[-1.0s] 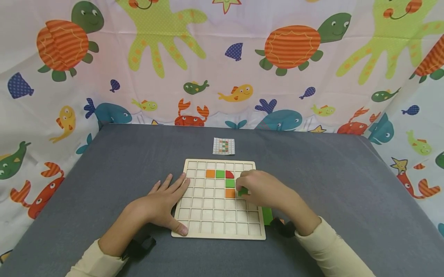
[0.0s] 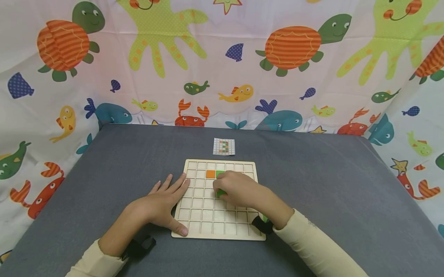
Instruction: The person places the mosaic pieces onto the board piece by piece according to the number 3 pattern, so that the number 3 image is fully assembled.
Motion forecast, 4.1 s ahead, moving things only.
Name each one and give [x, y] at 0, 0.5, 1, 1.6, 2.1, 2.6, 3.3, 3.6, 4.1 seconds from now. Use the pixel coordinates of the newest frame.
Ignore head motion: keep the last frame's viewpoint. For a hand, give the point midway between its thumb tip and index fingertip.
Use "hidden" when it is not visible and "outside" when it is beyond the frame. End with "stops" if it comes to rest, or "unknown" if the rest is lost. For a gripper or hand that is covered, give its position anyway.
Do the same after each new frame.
green square tile: [269, 221] [269, 221] [269, 221] [269, 221] [277, 209] [278, 201] [275, 197] [271, 196] [262, 199]
green square tile: [267, 211] [267, 211] [267, 211] [267, 210] [269, 200] [272, 203] stops
red quarter-circle tile: [265, 203] [265, 203] [265, 203] [265, 203] [265, 192] stops
right hand: [222, 195] [222, 194] [251, 190] [269, 213] [275, 204] [279, 204] [274, 200] [271, 198] [263, 200]

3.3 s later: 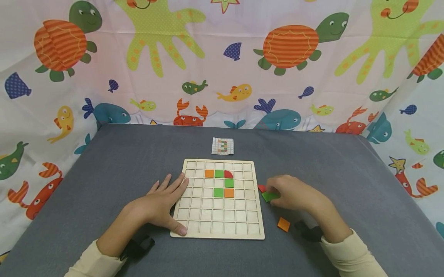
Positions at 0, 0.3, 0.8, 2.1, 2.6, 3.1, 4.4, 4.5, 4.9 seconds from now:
green square tile: [273, 196] [270, 196] [260, 198] [233, 201] [229, 202] stops
red quarter-circle tile: [262, 188] [262, 188] [262, 188] [262, 188] [262, 188] hidden [267, 197] stops
right hand: [272, 199] [270, 197] [261, 199] [235, 202] [230, 204] [242, 203] [265, 195] [264, 194] [267, 198]

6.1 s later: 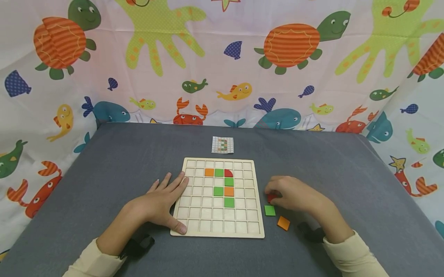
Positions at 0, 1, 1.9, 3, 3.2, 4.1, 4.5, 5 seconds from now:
red quarter-circle tile: [272, 198] [253, 207] [230, 214] stops
right hand: [270, 200] [252, 211] [230, 216] [231, 225] [235, 233] [271, 213] [271, 212] [264, 210]

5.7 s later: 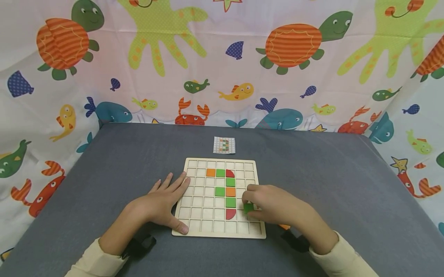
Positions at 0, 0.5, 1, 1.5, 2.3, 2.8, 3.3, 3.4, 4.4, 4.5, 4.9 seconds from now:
green square tile: [248, 208] [238, 210] [224, 212] [219, 213] stops
orange square tile: [285, 226] hidden hidden hidden hidden hidden [285, 225] [285, 226] [274, 221] [273, 220] [259, 216]
right hand: [249, 211] [238, 213] [225, 216] [222, 216] [232, 224] [272, 227] [285, 226] [284, 226] [272, 222] [270, 222] [259, 217]

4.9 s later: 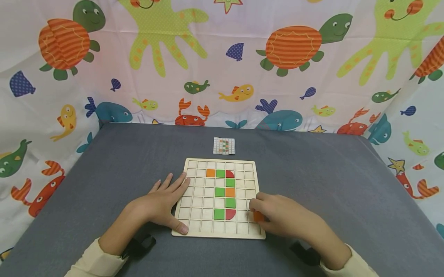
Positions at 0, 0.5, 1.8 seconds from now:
orange square tile: [259, 216] [241, 214] hidden
right hand: [258, 217] [241, 214] unknown

